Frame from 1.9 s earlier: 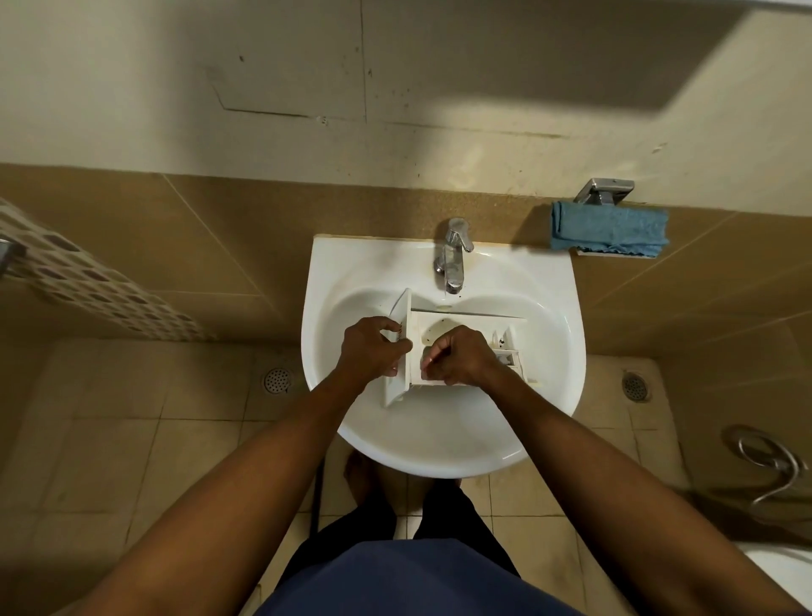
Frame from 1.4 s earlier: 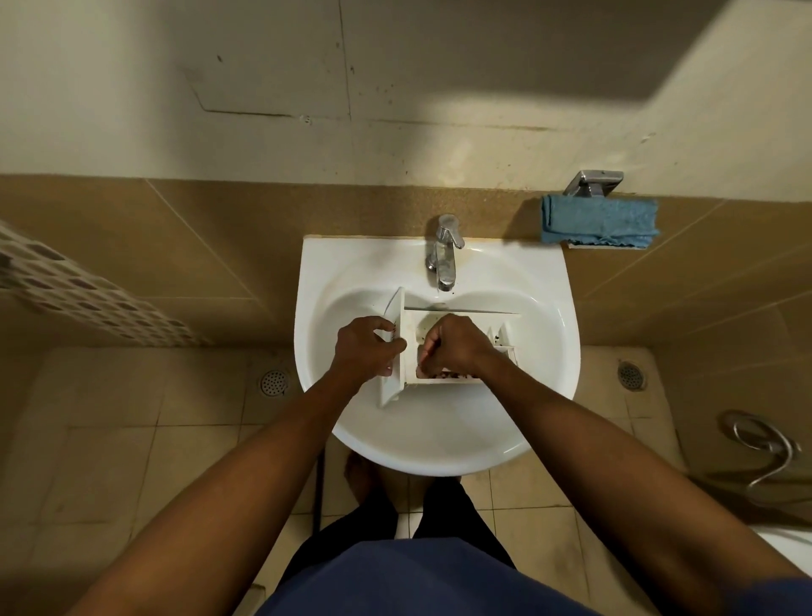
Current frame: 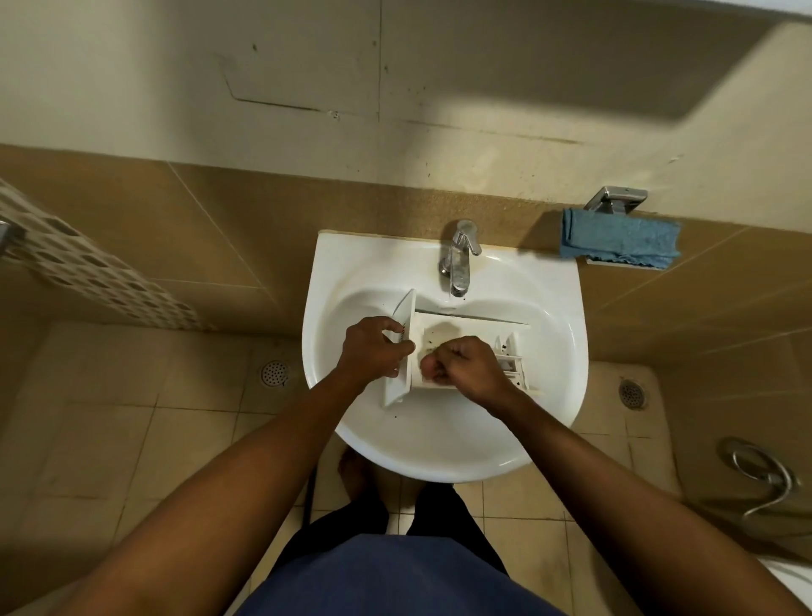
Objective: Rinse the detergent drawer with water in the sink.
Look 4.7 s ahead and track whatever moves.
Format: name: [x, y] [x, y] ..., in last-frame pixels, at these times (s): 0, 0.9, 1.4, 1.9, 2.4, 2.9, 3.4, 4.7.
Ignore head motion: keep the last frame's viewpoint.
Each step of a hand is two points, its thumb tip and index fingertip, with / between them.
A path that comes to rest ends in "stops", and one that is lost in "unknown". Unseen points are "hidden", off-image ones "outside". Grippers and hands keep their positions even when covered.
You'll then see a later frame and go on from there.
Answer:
right hand: [442, 354]/[427, 368] [426, 384]/[426, 368] [424, 373]/[432, 363] [430, 369]/[427, 367] [442, 377]/[430, 353] [418, 374]/[422, 338] [432, 371]/[427, 325] [440, 392]/[424, 344]

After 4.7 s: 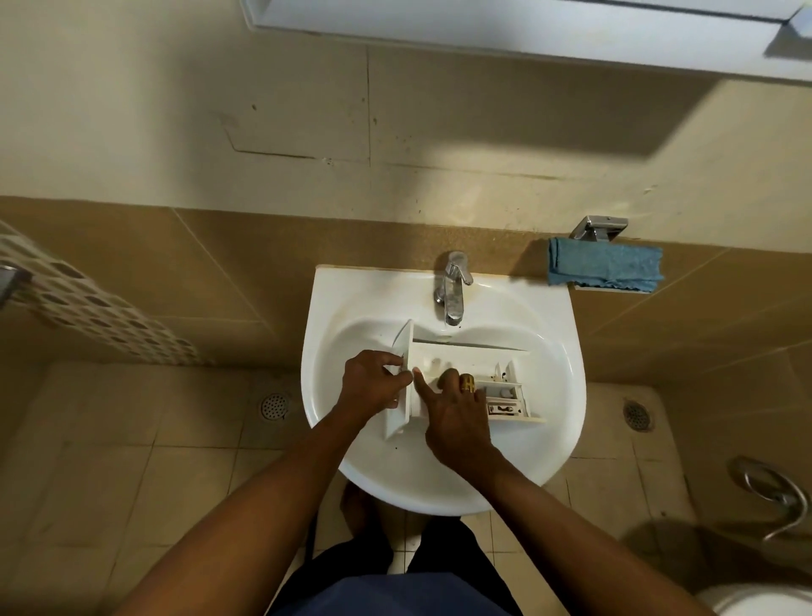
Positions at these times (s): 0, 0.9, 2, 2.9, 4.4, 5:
right hand: [439, 421]/[422, 373] [449, 353]/[436, 339] [441, 401]/[419, 384] [447, 437]/[416, 412] [432, 370]/[418, 362] [442, 429]/[415, 399]

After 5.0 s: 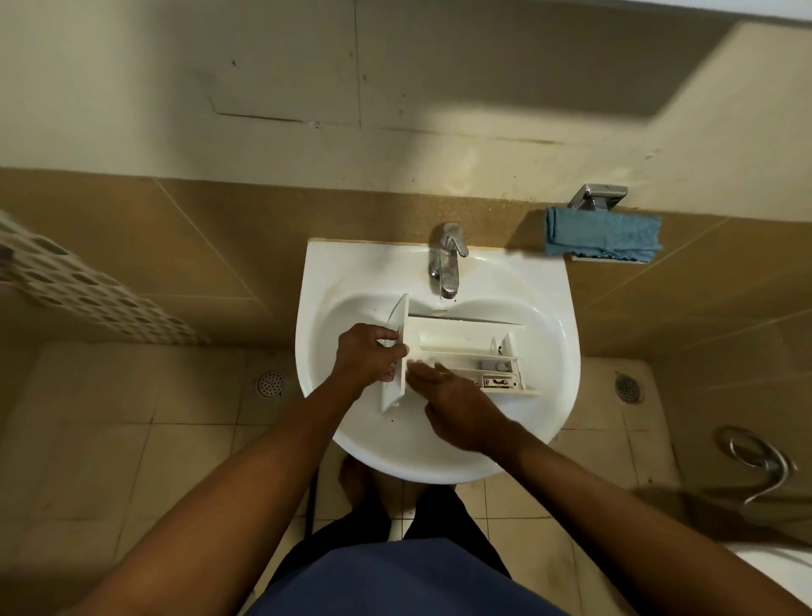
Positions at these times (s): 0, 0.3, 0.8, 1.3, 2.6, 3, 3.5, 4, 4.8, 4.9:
right hand: [437, 401]/[411, 372] [435, 382]/[413, 353] [430, 380]/[413, 347] [447, 418]/[421, 393] [451, 331]/[434, 328] [452, 313]/[433, 295] [449, 315]/[427, 300] [436, 345]/[418, 339] [428, 394]/[414, 362] [429, 421]/[412, 388]

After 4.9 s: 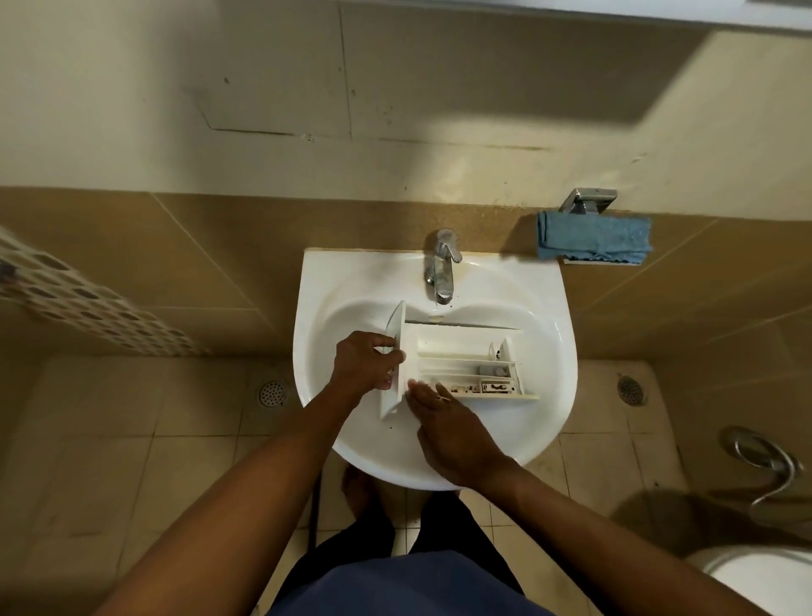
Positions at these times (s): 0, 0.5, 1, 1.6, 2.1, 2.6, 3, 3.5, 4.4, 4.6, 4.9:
right hand: [426, 426]/[409, 394] [422, 428]/[408, 393] [426, 426]/[416, 389] [423, 396]/[415, 365] [442, 354]/[424, 350] [449, 290]/[424, 289] [431, 358]/[411, 367] [422, 377]/[403, 367] [426, 388]/[407, 353] [428, 416]/[408, 380] [424, 375]/[406, 345]

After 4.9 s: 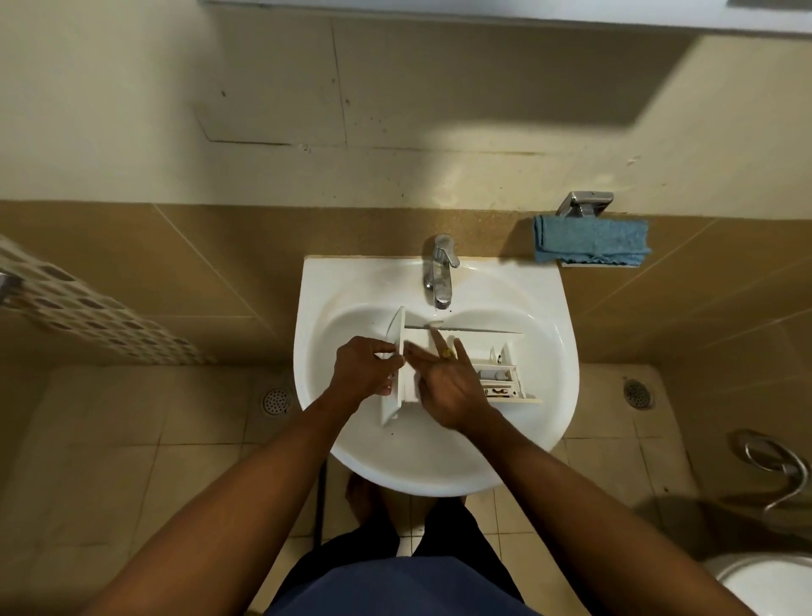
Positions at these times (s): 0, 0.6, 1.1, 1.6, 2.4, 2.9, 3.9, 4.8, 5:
right hand: [424, 380]/[406, 350] [406, 364]/[408, 330] [436, 346]/[441, 328] [457, 304]/[449, 303] [425, 383]/[411, 380] [435, 406]/[410, 390] [424, 399]/[427, 381] [428, 315]/[419, 303] [448, 319]/[435, 307]

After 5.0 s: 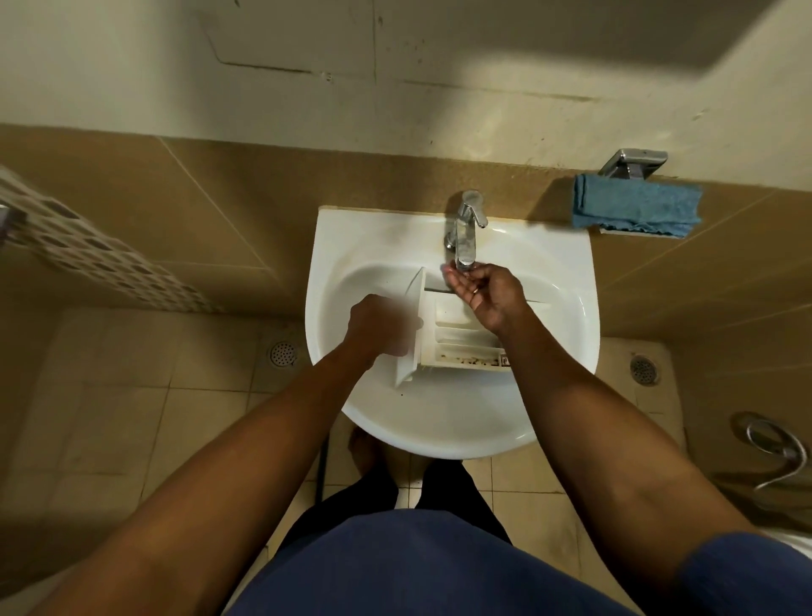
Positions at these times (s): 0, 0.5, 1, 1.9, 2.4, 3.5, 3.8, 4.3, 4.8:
right hand: [468, 283]/[454, 269] [445, 359]/[428, 351] [436, 361]/[425, 353] [440, 362]/[425, 332] [473, 278]/[464, 273] [436, 369]/[425, 331] [432, 375]/[426, 340] [430, 366]/[427, 335] [436, 398]/[435, 371]

